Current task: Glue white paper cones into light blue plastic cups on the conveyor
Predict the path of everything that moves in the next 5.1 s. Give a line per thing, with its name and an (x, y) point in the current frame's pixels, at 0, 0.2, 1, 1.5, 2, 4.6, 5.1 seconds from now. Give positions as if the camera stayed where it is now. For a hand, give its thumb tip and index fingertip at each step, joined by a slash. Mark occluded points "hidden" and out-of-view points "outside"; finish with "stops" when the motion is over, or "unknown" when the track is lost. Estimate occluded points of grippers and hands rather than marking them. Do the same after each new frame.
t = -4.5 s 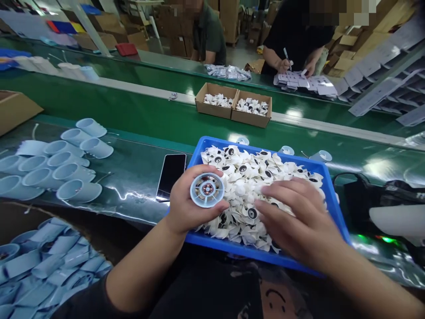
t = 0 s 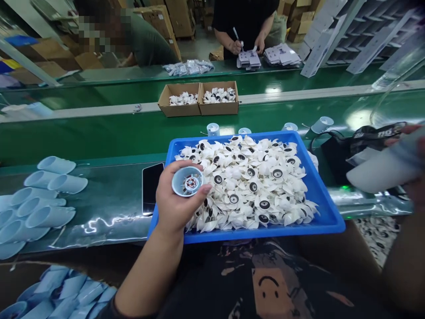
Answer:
light blue plastic cup: (187, 182) (193, 187) (193, 190) (231, 201) (247, 209) (203, 132) (203, 132)
light blue plastic cup: hidden hidden hidden hidden hidden (134, 170) (290, 223)
white glue dispenser with green cap: hidden (385, 152) (385, 152) (385, 152) (385, 152) (385, 152) (367, 109)
white finned cone with black ring: hidden hidden (289, 200) (288, 188) (255, 202) hidden hidden
left hand: (212, 187)/(193, 166) (218, 193)/(200, 170) (216, 195)/(199, 173) (238, 219)/(230, 180) (257, 223)/(256, 192) (146, 178)/(119, 151) (321, 252)/(302, 205)

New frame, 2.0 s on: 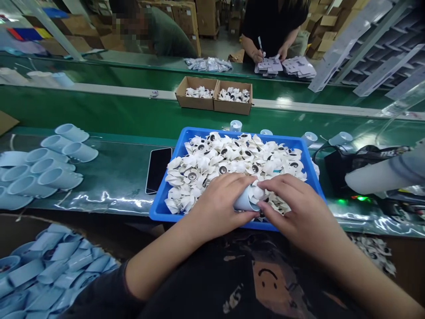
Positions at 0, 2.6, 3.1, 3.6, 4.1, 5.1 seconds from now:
light blue plastic cup: (247, 198) (216, 123) stops
light blue plastic cup: hidden (156, 148) (280, 211) (275, 215) (211, 177) (211, 185)
white glue dispenser with green cap: (392, 172) (392, 172) (392, 120) (421, 156) outside outside
left hand: (255, 212)/(259, 183) (161, 153)/(141, 125) (312, 239)/(301, 198) (298, 239)/(291, 181) (231, 184)/(224, 156) (227, 190)/(226, 168)

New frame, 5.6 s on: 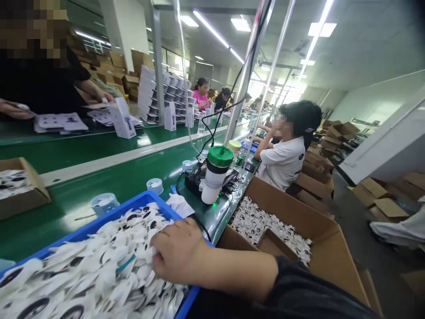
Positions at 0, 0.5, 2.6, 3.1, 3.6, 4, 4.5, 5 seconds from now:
white glue dispenser with green cap: (215, 175) (215, 175) hidden hidden (154, 201) (117, 225) (137, 222) (153, 220)
white finned cone with black ring: (154, 241) (120, 291) hidden hidden hidden hidden hidden hidden
right hand: (150, 255)/(153, 253) (126, 293)/(121, 277) unknown

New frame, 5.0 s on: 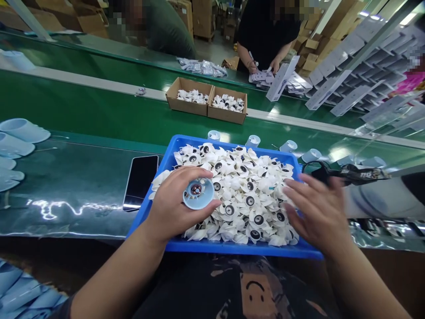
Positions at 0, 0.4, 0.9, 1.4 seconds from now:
light blue plastic cup: (198, 192) (200, 198) (191, 184) (237, 216)
white finned cone with black ring: hidden (284, 195) (286, 202) (249, 213)
left hand: (219, 201)/(211, 178) (217, 204)/(212, 182) (209, 198)/(198, 168) (236, 222)/(249, 199)
right hand: (286, 208)/(279, 196) (288, 203)/(283, 196) (288, 202)/(279, 194) (250, 219)/(243, 211)

